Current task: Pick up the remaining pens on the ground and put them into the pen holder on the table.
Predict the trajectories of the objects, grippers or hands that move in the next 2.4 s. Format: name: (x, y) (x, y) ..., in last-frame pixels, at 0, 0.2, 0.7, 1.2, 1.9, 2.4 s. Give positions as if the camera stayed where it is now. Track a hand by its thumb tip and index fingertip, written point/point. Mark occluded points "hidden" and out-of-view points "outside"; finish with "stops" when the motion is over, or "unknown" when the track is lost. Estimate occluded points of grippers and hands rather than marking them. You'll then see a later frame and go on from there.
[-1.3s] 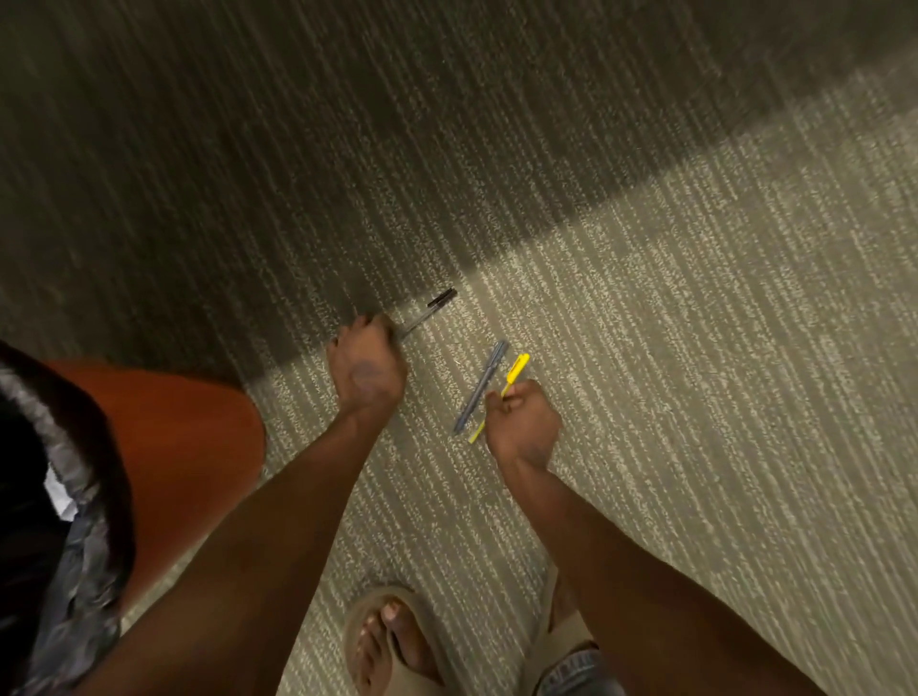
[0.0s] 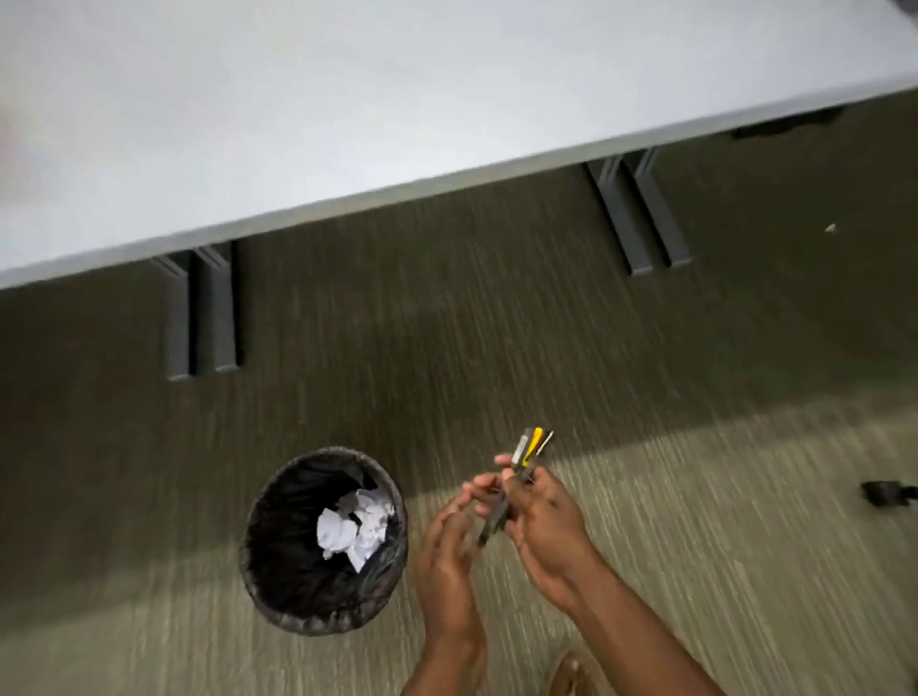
bunch of pens (yellow, gray and black): (515, 482) (439, 469) outside outside outside outside
left hand: (465, 513)/(471, 496) (323, 507)/(381, 474) outside outside outside outside
right hand: (504, 476)/(495, 465) (416, 476)/(401, 455) unknown

